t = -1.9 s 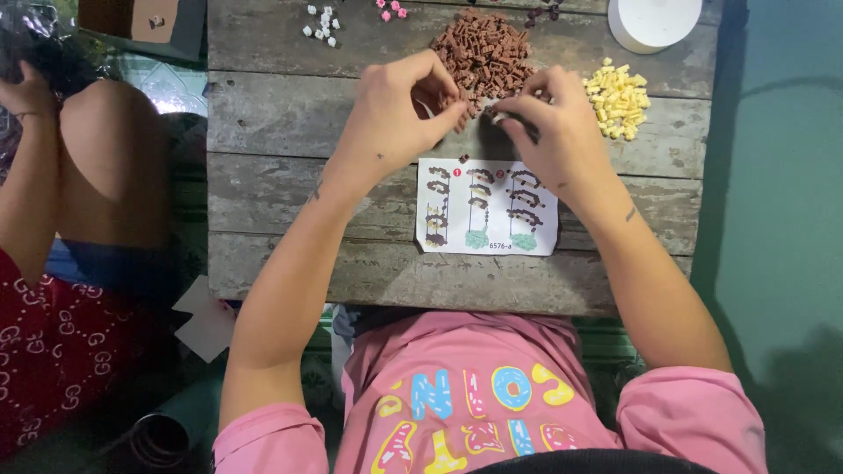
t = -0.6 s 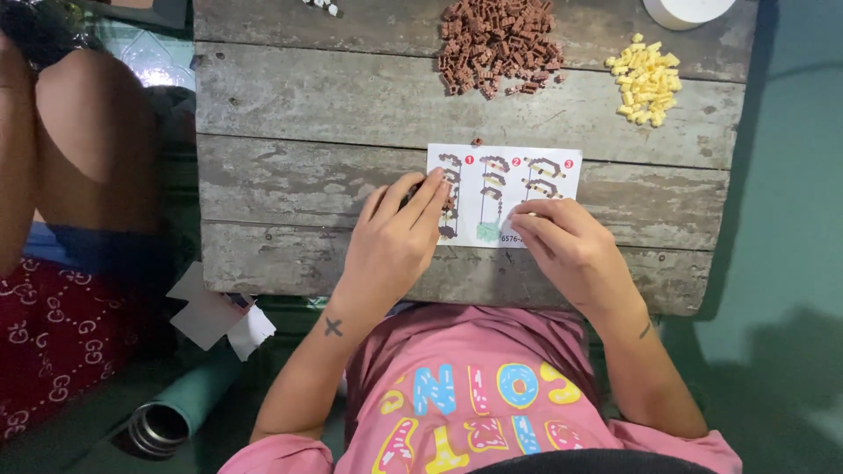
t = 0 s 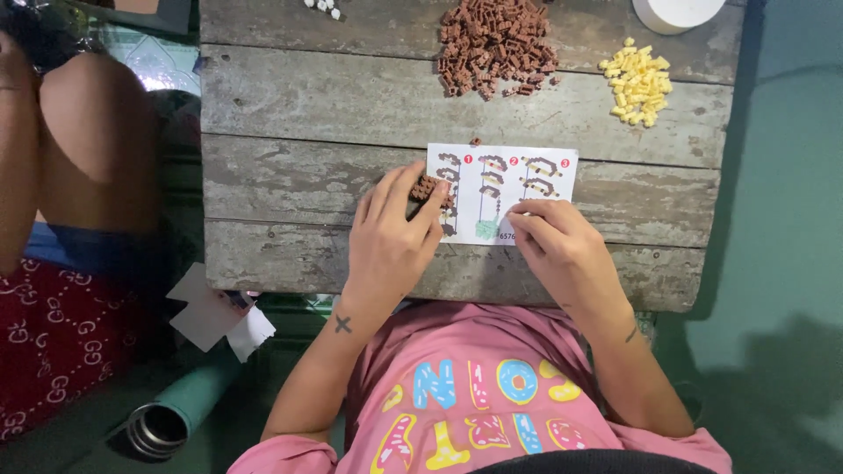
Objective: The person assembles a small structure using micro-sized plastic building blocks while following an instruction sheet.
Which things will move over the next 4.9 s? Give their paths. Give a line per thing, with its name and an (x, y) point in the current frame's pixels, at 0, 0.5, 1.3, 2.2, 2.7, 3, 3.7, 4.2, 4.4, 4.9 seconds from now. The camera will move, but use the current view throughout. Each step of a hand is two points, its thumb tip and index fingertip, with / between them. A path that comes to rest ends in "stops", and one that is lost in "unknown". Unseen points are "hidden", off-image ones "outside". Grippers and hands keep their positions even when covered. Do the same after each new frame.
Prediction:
brown micro-block assembly: (427, 191) (459, 217) (465, 216) (466, 217) (468, 217) (475, 221) hidden hidden hidden (448, 206)
left hand: (428, 209)/(443, 186) (452, 226)/(456, 210) (459, 225)/(460, 213) (460, 225)/(461, 213) (461, 225)/(463, 214) (460, 232)/(473, 207) (462, 232)/(474, 211) (462, 230)/(479, 208) (466, 229)/(476, 212) (450, 210)/(439, 183)
right hand: (521, 224)/(514, 219) (509, 221)/(504, 218) (496, 216)/(490, 218) (499, 218)/(490, 219) (497, 220)/(487, 218) (493, 222)/(487, 217) (488, 228)/(481, 220) (502, 133)/(499, 118) (486, 96)/(491, 81) (489, 159)/(486, 149)

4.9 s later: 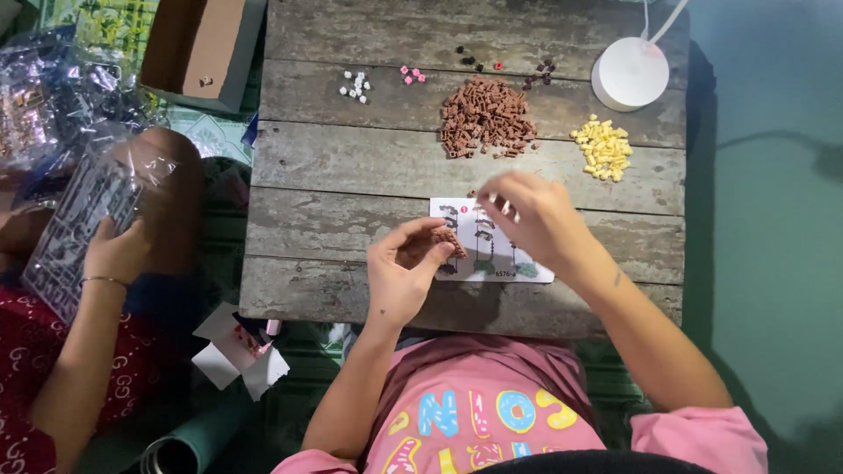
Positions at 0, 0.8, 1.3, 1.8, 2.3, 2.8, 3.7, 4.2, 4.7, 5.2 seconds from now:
brown micro-block assembly: (448, 242) (470, 244) (472, 244) (473, 245) (461, 236) (433, 236) (475, 249) (470, 247) (461, 255) (461, 255)
left hand: (450, 246)/(440, 224) (469, 254)/(449, 238) (474, 255)/(453, 237) (474, 255)/(454, 240) (463, 246)/(441, 224) (430, 240)/(428, 223) (466, 251)/(461, 245) (464, 248)/(457, 244) (461, 150)/(462, 152) (457, 154)/(460, 162)
right hand: (483, 205)/(479, 197) (492, 252)/(490, 258) (493, 252)/(490, 255) (495, 250)/(490, 255) (487, 252)/(483, 258) (504, 262)/(495, 250) (495, 211)/(495, 204) (481, 188)/(475, 179) (501, 168)/(497, 163) (505, 170)/(499, 161)

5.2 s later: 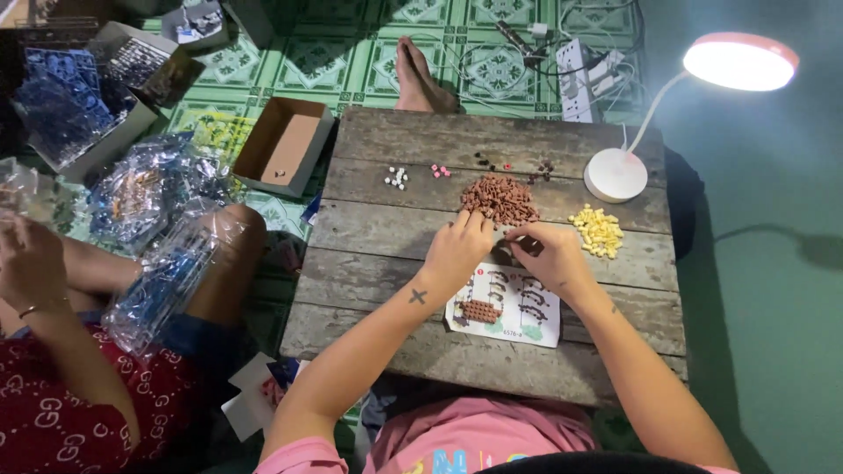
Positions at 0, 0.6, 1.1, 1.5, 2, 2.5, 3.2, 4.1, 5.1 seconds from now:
brown micro-block assembly: (478, 312) (478, 312) (478, 312) (478, 312) (478, 312) (478, 312) (447, 280) (470, 307) (470, 306)
left hand: (475, 230)/(477, 236) (486, 256)/(487, 251) (482, 251)/(486, 251) (481, 251)/(485, 251) (479, 249)/(485, 249) (482, 249)/(484, 243) (447, 286)/(450, 269) (469, 309)/(465, 288) (470, 308)/(466, 286)
right hand: (514, 243)/(509, 236) (511, 253)/(505, 248) (504, 256)/(503, 253) (498, 253)/(496, 249) (503, 256)/(496, 247) (507, 258)/(499, 249) (507, 295)/(502, 291) (490, 302)/(484, 291) (489, 304)/(483, 292)

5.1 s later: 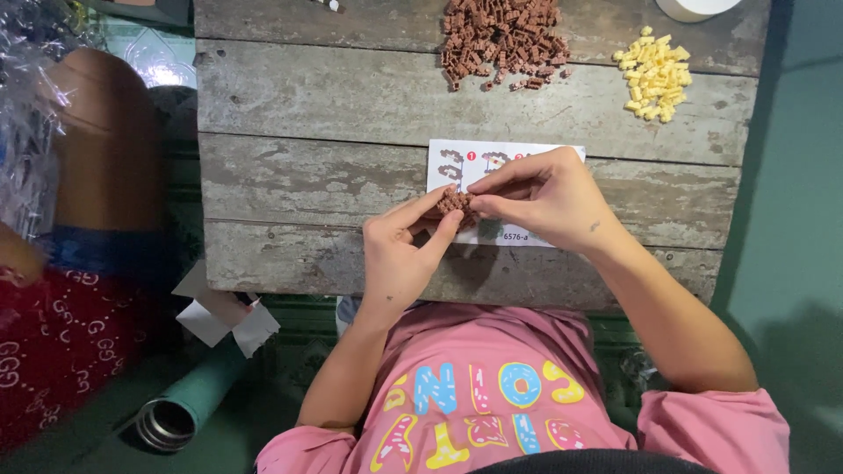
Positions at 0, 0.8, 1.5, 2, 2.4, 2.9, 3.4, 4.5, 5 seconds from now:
brown micro-block assembly: (456, 204) (452, 202) (474, 207) (472, 204) stops
left hand: (457, 214)/(449, 182) (449, 209)/(447, 181) (481, 214)/(484, 195) (536, 153)/(543, 153) (603, 83)/(597, 90) (575, 84)/(579, 88) (582, 74)/(581, 74) (555, 93)/(577, 83) (543, 89)/(547, 57)
right hand: (482, 205)/(474, 187) (468, 206)/(465, 195) (509, 197)/(504, 173) (630, 113)/(635, 99) (666, 94)/(666, 80) (627, 118)/(616, 108) (605, 149)/(600, 144) (617, 97)/(617, 79) (557, 83)/(563, 61)

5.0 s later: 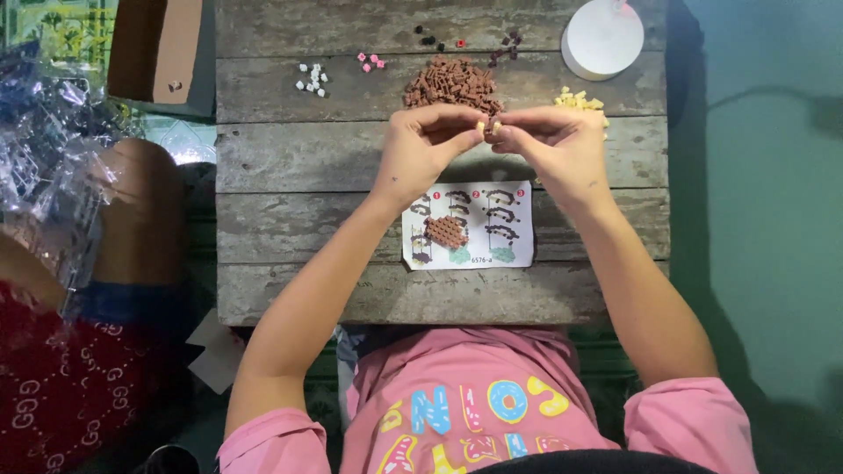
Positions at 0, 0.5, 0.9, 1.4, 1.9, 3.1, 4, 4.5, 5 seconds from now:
small yellow block piece: (495, 126) (488, 133) (488, 132) (489, 135) (494, 150) (479, 164) stops
left hand: (488, 135)/(486, 112) (491, 142)/(487, 123) (489, 141)/(486, 124) (491, 144)/(487, 128) (484, 155)/(495, 143) (490, 139)/(498, 128) (484, 132)/(484, 116) stops
right hand: (497, 130)/(500, 114) (493, 137)/(494, 119) (492, 135)/(493, 117) (492, 139)/(495, 125) (504, 145)/(504, 137) (502, 139)/(495, 129) (494, 135)/(496, 117) stops

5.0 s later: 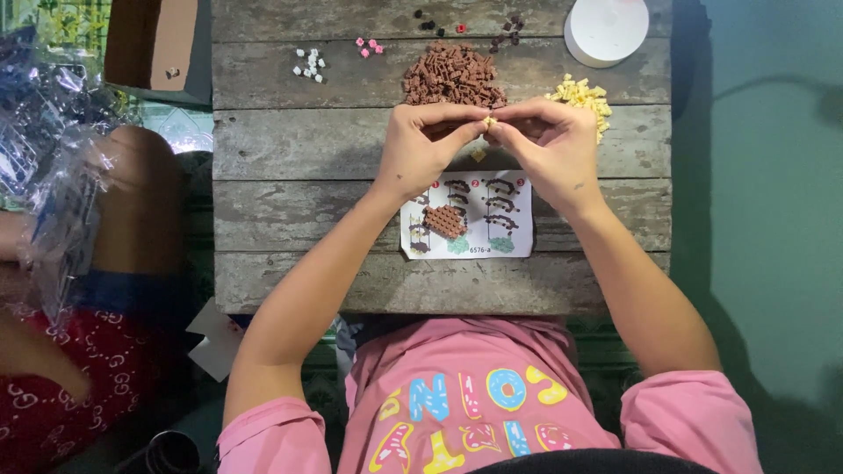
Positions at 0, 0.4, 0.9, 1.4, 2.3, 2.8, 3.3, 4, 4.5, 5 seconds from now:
brown micro-block assembly: (444, 221) (444, 221) (444, 221) (444, 221) (446, 194) (442, 145) (451, 150) (451, 156) (436, 137) (439, 136)
small yellow block piece: (489, 121) (490, 120) (490, 120) (490, 121) (482, 142) (477, 153) (473, 153) (474, 156) (458, 126) (460, 122)
left hand: (484, 123)/(486, 107) (486, 122)/(487, 107) (484, 123)/(486, 106) (480, 127)/(490, 95) (449, 209)/(453, 177) (435, 153)/(444, 126) (446, 159)/(449, 134) (450, 166)/(460, 139) (442, 142)/(444, 121) (447, 151)/(443, 120)
right hand: (488, 125)/(492, 108) (491, 122)/(493, 104) (489, 122)/(492, 105) (490, 125)/(491, 112) (489, 186)/(484, 179) (473, 168)/(474, 151) (471, 163)/(473, 144) (469, 167)/(476, 150) (491, 162)/(480, 145) (475, 145)/(474, 134)

